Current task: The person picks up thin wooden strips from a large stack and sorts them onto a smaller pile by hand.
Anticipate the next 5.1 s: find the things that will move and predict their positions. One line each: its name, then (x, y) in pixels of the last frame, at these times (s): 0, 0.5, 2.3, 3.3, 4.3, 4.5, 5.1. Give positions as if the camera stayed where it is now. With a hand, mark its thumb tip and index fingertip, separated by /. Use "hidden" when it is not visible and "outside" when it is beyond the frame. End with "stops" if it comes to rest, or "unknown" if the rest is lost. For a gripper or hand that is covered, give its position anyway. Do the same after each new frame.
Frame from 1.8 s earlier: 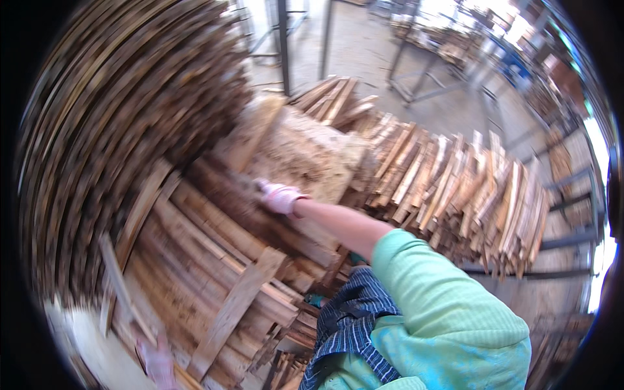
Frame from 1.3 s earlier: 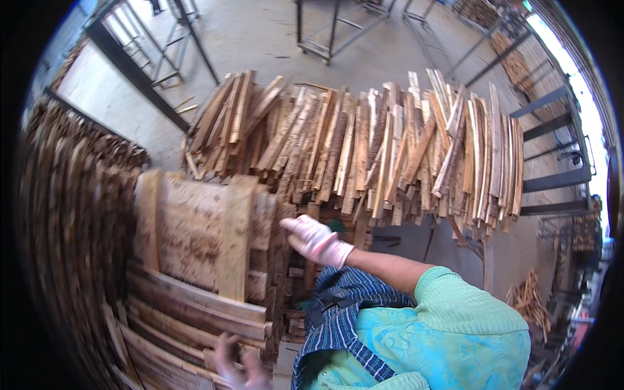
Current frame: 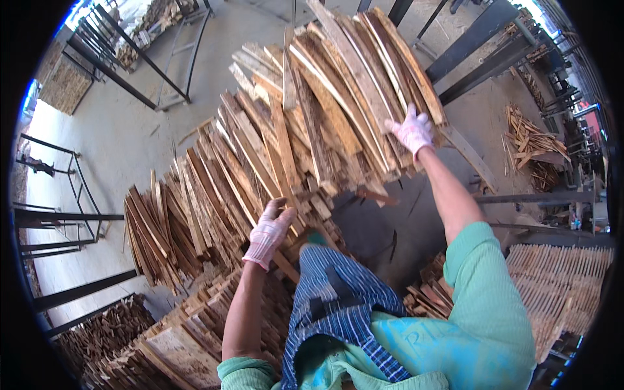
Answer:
bundle of thin wooden strips: (351, 88) (340, 101) (350, 137) (168, 293) outside outside outside
narrow dark wooden strip: hidden hidden hidden hidden outside (194, 367) (198, 359)
narrow tan wooden strip: hidden hidden hidden hidden outside (190, 352) (198, 346)
left hand: (292, 210)/(285, 202) (284, 102)/(284, 106) (344, 181)/(337, 179) (243, 332)/(225, 347) outside outside outside
right hand: (387, 123)/(414, 106) (385, 132)/(411, 110) (365, 156)/(354, 163) (210, 328)/(196, 312) outside (206, 368)/(188, 358) (201, 356)/(182, 356)

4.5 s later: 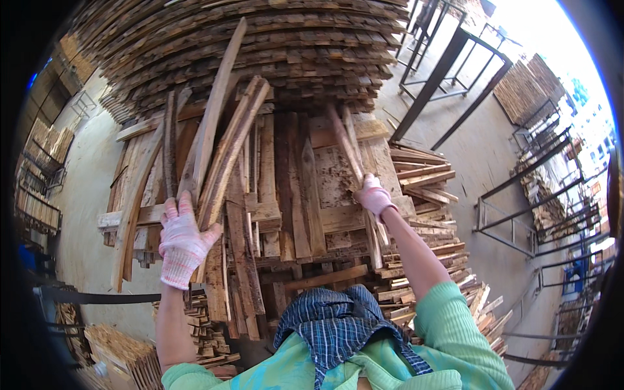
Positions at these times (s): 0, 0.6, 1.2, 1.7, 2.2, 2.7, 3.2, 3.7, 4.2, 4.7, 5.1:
thin bark-edged wooden strip: (170, 171) (188, 170) stops
orange-brown wooden strips: (226, 161) (240, 159) (338, 183) (313, 170) (314, 175) (310, 190) (314, 186) (311, 174) (322, 163) stops
narrow dark wooden strip: (356, 180) (399, 172) (441, 167) (421, 164) (369, 147) (335, 168) (381, 154) (395, 145) (335, 168) stops
narrow tan wooden strip: (366, 185) (359, 192) (375, 189) (372, 190) (343, 191) (335, 195) (356, 198) (374, 184) (371, 178) (369, 184) (311, 200)
left hand: (214, 231)/(181, 192) (210, 230)/(192, 200) (332, 235)/(308, 220) (315, 211)/(298, 194) (312, 225)/(293, 207) (315, 236)/(295, 219) (314, 243)/(293, 222) (340, 213)/(331, 197) (248, 244)/(232, 229) (216, 196)/(182, 160) (207, 204)/(189, 161)
right hand: (353, 196)/(367, 182) (357, 193)/(365, 172) (365, 195)/(371, 161) (364, 196)/(367, 169) (328, 183)/(331, 161) (316, 177)/(320, 159) (342, 192)/(346, 166) (371, 186)/(375, 162) (319, 184)/(318, 171) (357, 180)/(362, 155) (266, 180)/(268, 157)

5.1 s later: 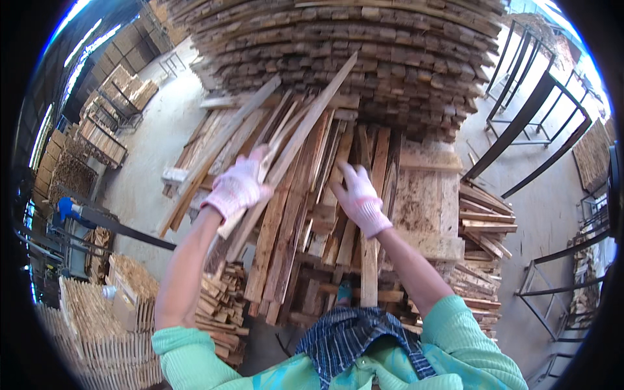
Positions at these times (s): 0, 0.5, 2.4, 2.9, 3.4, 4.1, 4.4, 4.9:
bundle of thin wooden strips: (278, 171) (273, 162) (361, 203) (370, 226) (389, 220) (432, 227) (441, 228) (438, 224)
narrow tan wooden strip: (369, 214) (366, 212) (398, 217) (401, 211) hidden hidden hidden hidden
left hand: (270, 190)/(263, 146) (264, 187)/(244, 162) (368, 228)/(345, 203) (373, 218)/(346, 193) (383, 207)/(385, 206) (441, 210)/(422, 199) (426, 198)/(404, 183) (414, 213)/(403, 180)
right hand: (332, 183)/(340, 162) (290, 159)/(320, 143) (400, 198)/(399, 187) (370, 188)/(383, 179) (397, 186)/(405, 180) (429, 195)/(438, 183) (434, 205)/(452, 190) (428, 221)/(449, 198)

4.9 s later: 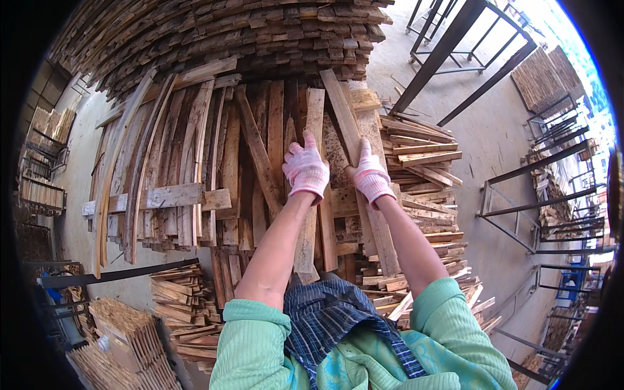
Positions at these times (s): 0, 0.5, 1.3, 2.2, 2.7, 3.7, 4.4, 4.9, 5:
bundle of thin wooden strips: (363, 171) (376, 171) (344, 159) (288, 167) (280, 194) (377, 166) (362, 176) (340, 169) (340, 169)
thin bark-edged wooden strip: (142, 164) (142, 164) (142, 164) (138, 173) (189, 149) (262, 179) (286, 172) (293, 184) (292, 182)
left hand: (329, 166)/(307, 133) (313, 159)/(307, 136) (325, 154)/(318, 143) (141, 211)/(124, 196) (228, 243)/(201, 197) (295, 268)/(270, 237) (291, 255)/(290, 221) (304, 236)/(295, 215) (306, 237)/(293, 217)
right hand: (349, 171)/(369, 140) (363, 165)/(386, 139) (336, 171)/(359, 139) (277, 157)/(291, 131) (252, 155)/(261, 125) (368, 168)/(375, 148) (372, 162)/(370, 135) (283, 151)/(290, 122) (284, 149)/(291, 120)

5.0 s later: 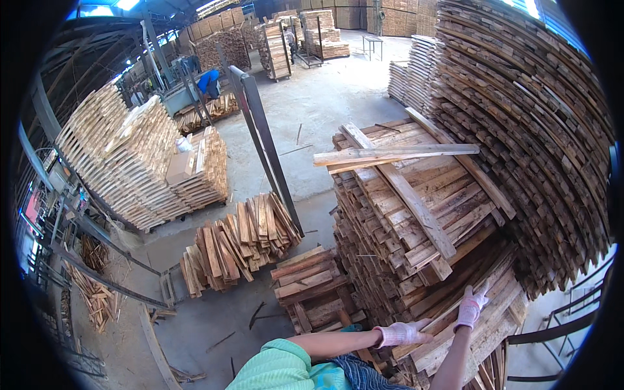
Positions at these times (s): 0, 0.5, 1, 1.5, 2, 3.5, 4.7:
left hand: (428, 339)/(432, 322) (418, 334)/(423, 307) (421, 315)/(435, 288) (419, 233)/(421, 214) (442, 350)/(466, 338) (450, 272)/(465, 251) (451, 283)/(468, 264)
right hand: (470, 287)/(491, 279) (394, 373)/(390, 373) outside outside (398, 359)/(397, 357) outside outside

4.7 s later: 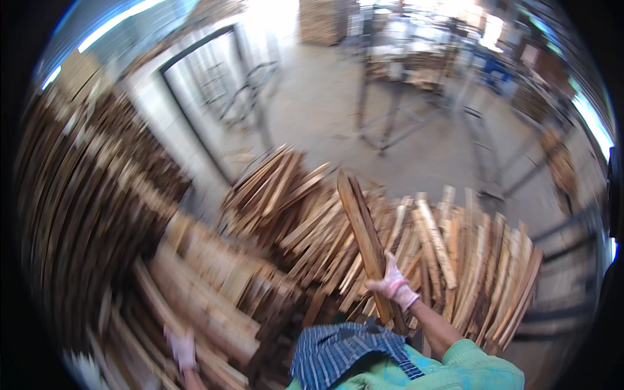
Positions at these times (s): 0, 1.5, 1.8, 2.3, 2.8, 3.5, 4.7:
brown wooden slats: (369, 244) (210, 279) (215, 277) (213, 283) stops
short pale wooden strip: (380, 274) (380, 274) (380, 274) (380, 274) (378, 267) (417, 290) (217, 248)
left hand: (187, 332)/(165, 324) (209, 289)/(200, 281) (209, 290)/(199, 281) (212, 290)/(203, 276) (204, 296)/(195, 278) (201, 292)/(191, 279) (214, 289)/(205, 279)
right hand: (366, 284)/(387, 251) (209, 273)/(203, 260) (197, 275)/(205, 267) (339, 277)/(338, 270) (375, 302)/(388, 290) (416, 336)/(428, 329) (223, 266)/(216, 238)

